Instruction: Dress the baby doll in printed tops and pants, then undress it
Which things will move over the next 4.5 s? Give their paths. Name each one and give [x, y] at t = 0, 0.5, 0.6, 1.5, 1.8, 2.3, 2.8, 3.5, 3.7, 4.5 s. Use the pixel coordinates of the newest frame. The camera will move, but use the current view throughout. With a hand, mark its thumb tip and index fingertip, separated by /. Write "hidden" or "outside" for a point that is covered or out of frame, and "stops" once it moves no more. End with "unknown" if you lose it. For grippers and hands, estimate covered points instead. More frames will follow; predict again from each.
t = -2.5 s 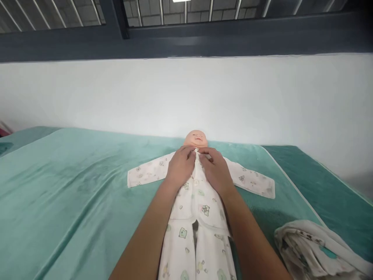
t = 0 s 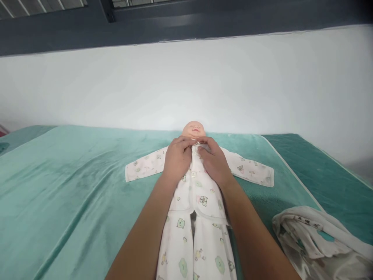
left hand: [188, 146]/[200, 144] [190, 143]/[199, 141] [190, 143]/[197, 139] [191, 154]/[194, 150] [193, 155]/[193, 156] [190, 158]/[193, 157] [190, 155]/[192, 156] [192, 157]/[193, 162] [192, 156]/[193, 160] [199, 174]/[195, 177]
right hand: [201, 148]/[197, 141] [202, 147]/[198, 142] [202, 147]/[198, 142] [199, 147]/[196, 145] [199, 147]/[195, 147] [198, 147]/[195, 149] [197, 147]/[194, 151] [197, 150]/[195, 149] [197, 150]/[195, 149] [207, 143]/[205, 142]

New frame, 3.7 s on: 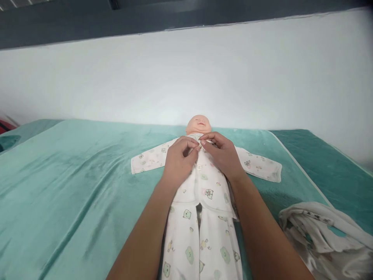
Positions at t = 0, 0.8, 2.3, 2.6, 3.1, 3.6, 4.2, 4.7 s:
white printed baby top: [200, 175] [200, 175] [199, 177] [225, 171] [179, 173] [166, 182] [166, 179] [165, 178]
left hand: [198, 149]/[199, 153] [205, 166]/[201, 169] [198, 161]/[194, 167] [177, 140]/[179, 146] [186, 144]/[182, 148] [168, 144]/[167, 136] [164, 145]/[167, 143] [161, 146]/[164, 147]
right hand: [203, 143]/[201, 142] [213, 136]/[212, 135] [199, 149]/[198, 152] [234, 130]/[232, 133] [219, 146]/[213, 139] [220, 145]/[213, 137] [225, 141]/[217, 141] [181, 142]/[179, 139]

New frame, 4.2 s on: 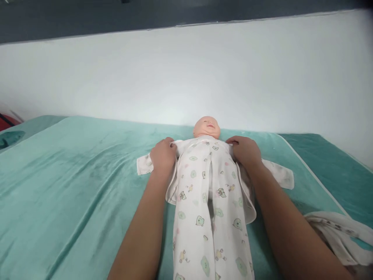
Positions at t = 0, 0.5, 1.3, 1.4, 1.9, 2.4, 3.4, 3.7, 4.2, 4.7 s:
baby doll: [209, 176] [208, 176] [217, 176] [221, 177] [224, 176] [217, 175] [212, 175] [212, 175] [208, 172] [201, 170]
white printed baby top: [173, 180] [171, 180] [175, 177] [177, 178] [178, 179] [174, 182] [173, 181] [251, 185] [255, 183] [250, 181]
left hand: [171, 146]/[174, 143] [168, 147]/[170, 148] [163, 146]/[165, 152] [162, 148]/[165, 153] [162, 159]/[168, 150] [164, 156]/[167, 151] [162, 155]/[166, 149] [194, 149]/[201, 140] [240, 160]/[239, 156] [230, 156]/[232, 152]
right hand: [234, 144]/[226, 143] [191, 144]/[187, 140] [188, 151]/[187, 151] [192, 148]/[192, 148] [195, 144]/[194, 145] [184, 150]/[184, 150] [251, 156]/[240, 149] [250, 155]/[239, 149] [250, 153]/[241, 147] [254, 155]/[245, 148]

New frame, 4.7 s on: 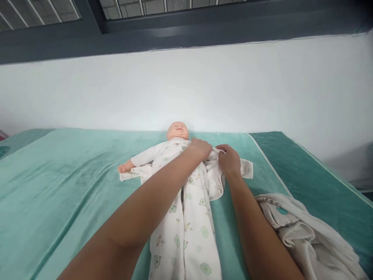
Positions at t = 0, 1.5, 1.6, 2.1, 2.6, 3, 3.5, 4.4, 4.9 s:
baby doll: [180, 170] [171, 171] [172, 170] [170, 171] [168, 172] [168, 172] [168, 172] [175, 175] [171, 174]
white printed baby pants: [183, 218] [183, 218] [183, 218] [183, 218] [166, 217] [165, 220] [166, 224] [172, 244] [171, 254]
left hand: [203, 156]/[206, 153] [193, 150]/[198, 146] [195, 152]/[200, 148] [182, 147]/[184, 145] [158, 152]/[159, 149] [164, 155]/[162, 157] [166, 158]/[166, 158] [159, 172]/[155, 180] [145, 185]/[139, 203]
right hand: [222, 154]/[216, 148] [227, 153]/[222, 145] [228, 153]/[222, 144] [208, 149]/[204, 147] [186, 155]/[184, 149] [178, 159]/[179, 151] [174, 162]/[181, 162] [193, 186]/[203, 184] [196, 186]/[202, 190]

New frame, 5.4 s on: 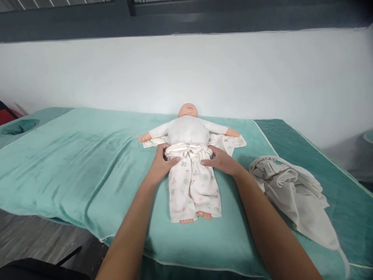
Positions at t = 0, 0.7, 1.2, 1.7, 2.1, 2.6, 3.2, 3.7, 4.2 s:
white printed baby pants: [193, 181] [190, 178] [191, 182] [194, 179] [191, 181] [192, 185] [193, 214] [194, 237] [176, 235]
left hand: [178, 156]/[171, 149] [173, 153]/[169, 153] [180, 187]/[175, 187] [204, 205]/[192, 181] [190, 206]/[179, 177] [186, 213]/[179, 185] outside/[161, 248] [96, 154]/[95, 142] unknown
right hand: [200, 161]/[203, 155] [197, 158]/[203, 158] [200, 167]/[204, 164] [199, 172]/[202, 174] [195, 208]/[200, 192] [193, 209]/[200, 202] [238, 239]/[238, 249] unknown

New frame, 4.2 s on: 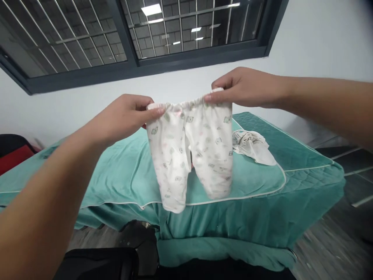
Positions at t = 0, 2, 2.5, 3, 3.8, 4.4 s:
baby doll: hidden [175, 123] [143, 131] stops
white printed baby pants: [190, 146] [168, 172] [168, 172] [168, 172] [186, 149] [201, 157]
left hand: [160, 109]/[149, 118] [175, 124]/[178, 130] [138, 134]/[140, 138] [133, 137]/[131, 139] [184, 134]/[189, 132] [203, 133]/[207, 122]

